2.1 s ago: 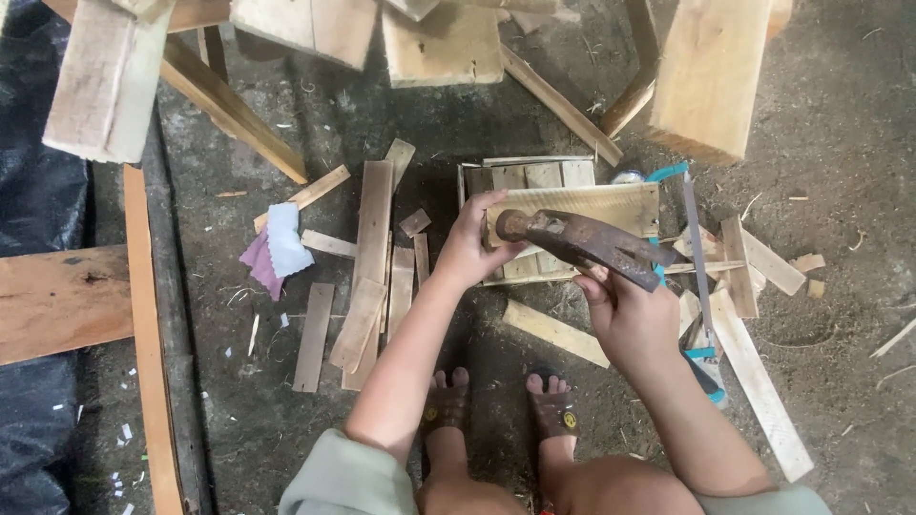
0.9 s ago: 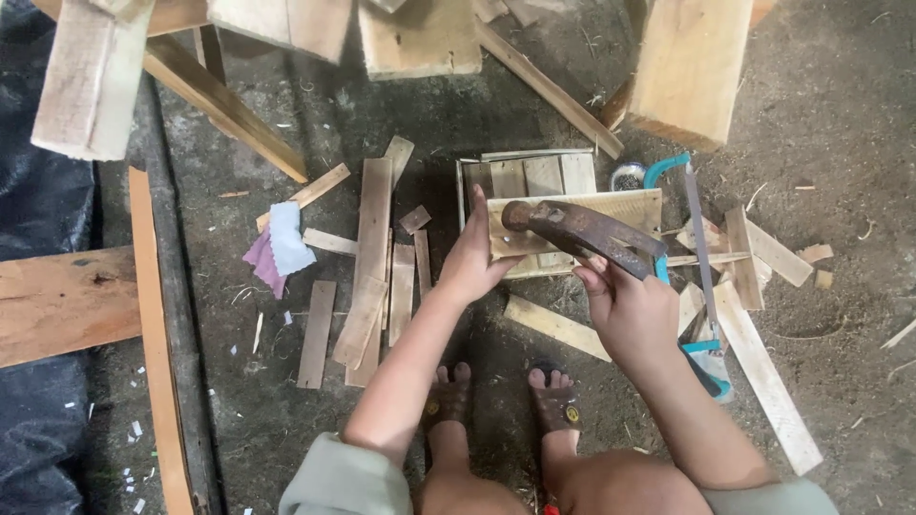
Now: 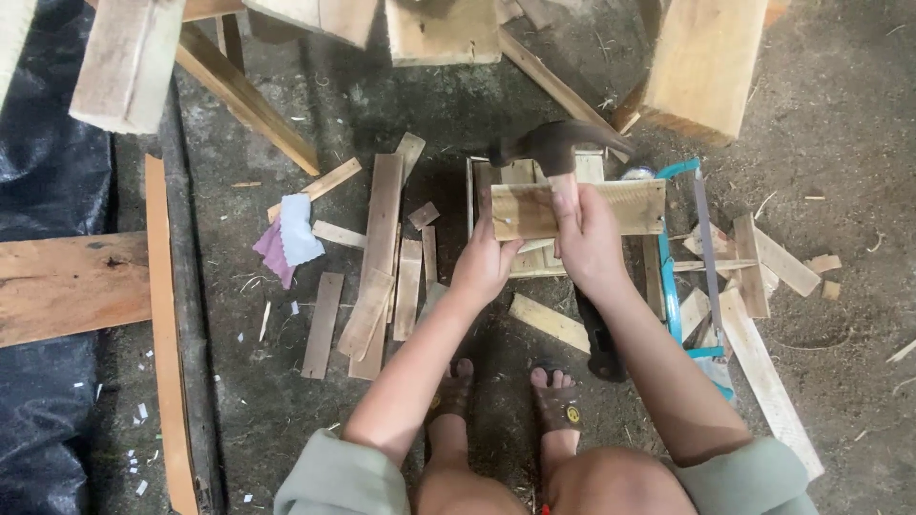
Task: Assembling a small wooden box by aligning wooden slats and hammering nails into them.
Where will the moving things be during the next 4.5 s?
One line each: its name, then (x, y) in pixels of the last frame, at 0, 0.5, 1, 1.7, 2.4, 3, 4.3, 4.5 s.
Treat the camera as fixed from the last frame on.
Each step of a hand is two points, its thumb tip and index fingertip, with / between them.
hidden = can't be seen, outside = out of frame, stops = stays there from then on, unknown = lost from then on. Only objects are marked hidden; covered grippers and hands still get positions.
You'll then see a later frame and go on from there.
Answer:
rusty claw hammer: (561, 175) (555, 171) (546, 172) (542, 175) (554, 171) (552, 173) (576, 228) (590, 237)
left hand: (524, 236)/(491, 190) (511, 238)/(498, 218) (494, 218)/(491, 208) (522, 230)/(472, 177) (516, 251)/(493, 185) (513, 245)/(491, 184) (520, 242)/(500, 183) (518, 240)/(498, 179)
right hand: (558, 193)/(556, 206) (551, 193)/(557, 203) (541, 202)/(550, 202) (537, 210)/(549, 213) (549, 201)/(554, 204) (550, 205)/(555, 206) (582, 257)/(600, 262) (591, 265)/(599, 275)

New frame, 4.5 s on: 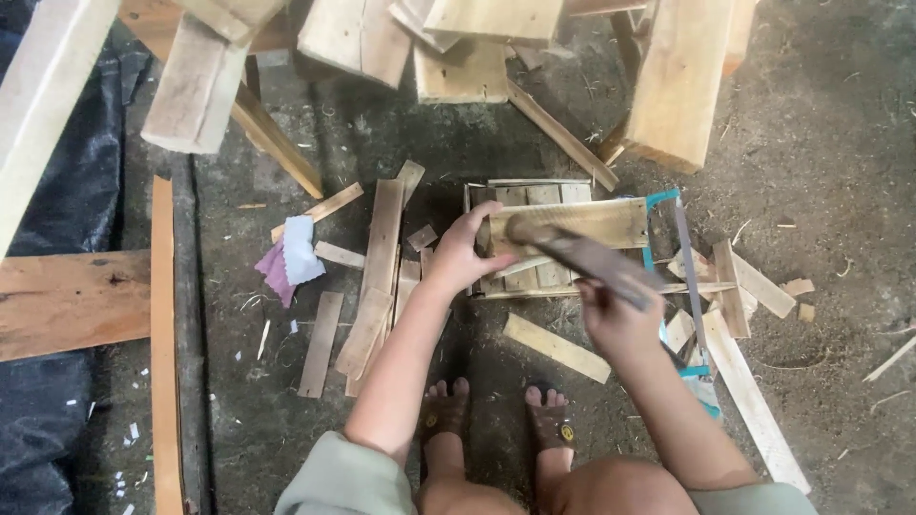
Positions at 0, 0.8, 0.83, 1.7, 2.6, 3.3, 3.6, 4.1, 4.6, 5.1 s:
rusty claw hammer: (584, 257) (549, 255) (547, 249) (620, 222) (622, 221) (693, 263) (685, 263) (672, 266) (664, 265) (592, 244)
left hand: (519, 259)/(500, 204) (534, 256)/(507, 202) (530, 257)/(504, 202) (534, 255)/(517, 203) (460, 199)/(458, 202) (493, 220)/(490, 223) (501, 210)/(503, 198) (502, 209)/(504, 217) (500, 209)/(501, 210) (497, 210)/(489, 211)
right hand: (585, 283)/(593, 292) (548, 280)/(568, 298) (553, 279)/(573, 292) (614, 255)/(625, 259) (618, 249)/(625, 250) (680, 286)/(671, 288) (672, 286)/(664, 294) (660, 289)/(655, 291) (652, 290)/(646, 292) (584, 278)/(593, 276)

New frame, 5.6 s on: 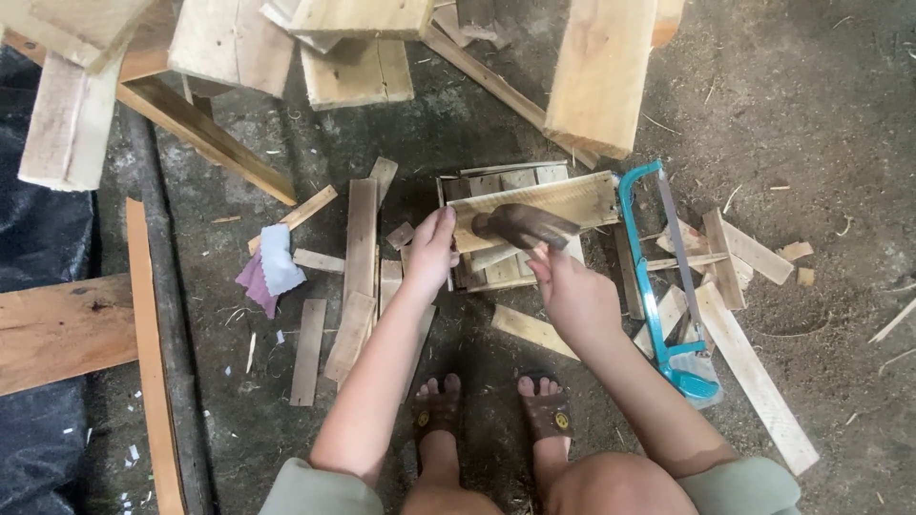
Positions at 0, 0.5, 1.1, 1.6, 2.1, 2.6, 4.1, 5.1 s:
left hand: (449, 206)/(455, 207) (411, 216)/(406, 186) (464, 236)/(460, 229) (466, 236)/(465, 233) (466, 236)/(467, 234) (474, 241)/(475, 236) (465, 236)/(468, 231) (467, 237)/(477, 238)

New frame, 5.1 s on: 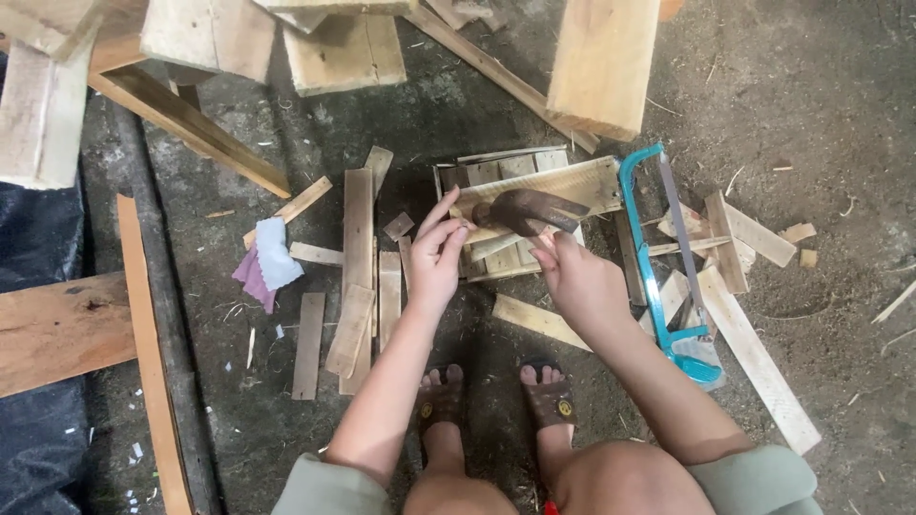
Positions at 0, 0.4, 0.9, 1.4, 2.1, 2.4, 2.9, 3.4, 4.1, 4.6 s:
rusty claw hammer: (530, 215) (537, 214) (511, 207) (517, 209) (513, 208) (519, 211) (516, 209) (515, 211) (513, 213) (508, 217)

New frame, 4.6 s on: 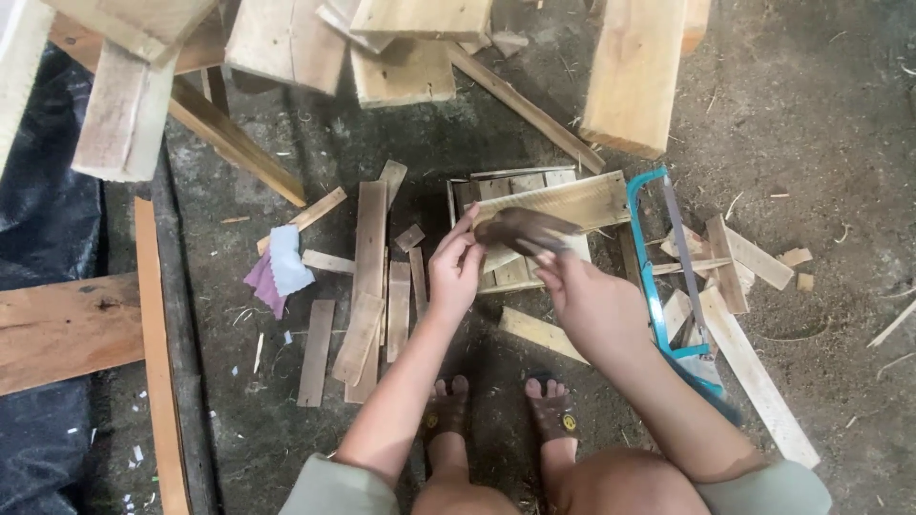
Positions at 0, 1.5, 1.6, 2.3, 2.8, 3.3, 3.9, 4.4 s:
rusty claw hammer: (527, 230) (552, 229) (551, 229) (542, 233) (534, 232) (572, 224) (576, 213) (574, 213)
left hand: (486, 239)/(489, 243) (491, 247)/(474, 201) (494, 247)/(470, 198) (496, 261)/(469, 204) (496, 264)/(467, 209) (499, 255)/(473, 202) (500, 238)/(484, 246) (493, 241)/(481, 253)
right hand: (540, 272)/(563, 270) (556, 270)/(575, 263) (557, 269)/(576, 263) (556, 275)/(572, 265) (548, 272)/(567, 263) (576, 267)/(594, 259) (574, 253)/(591, 253) (574, 253)/(590, 253)

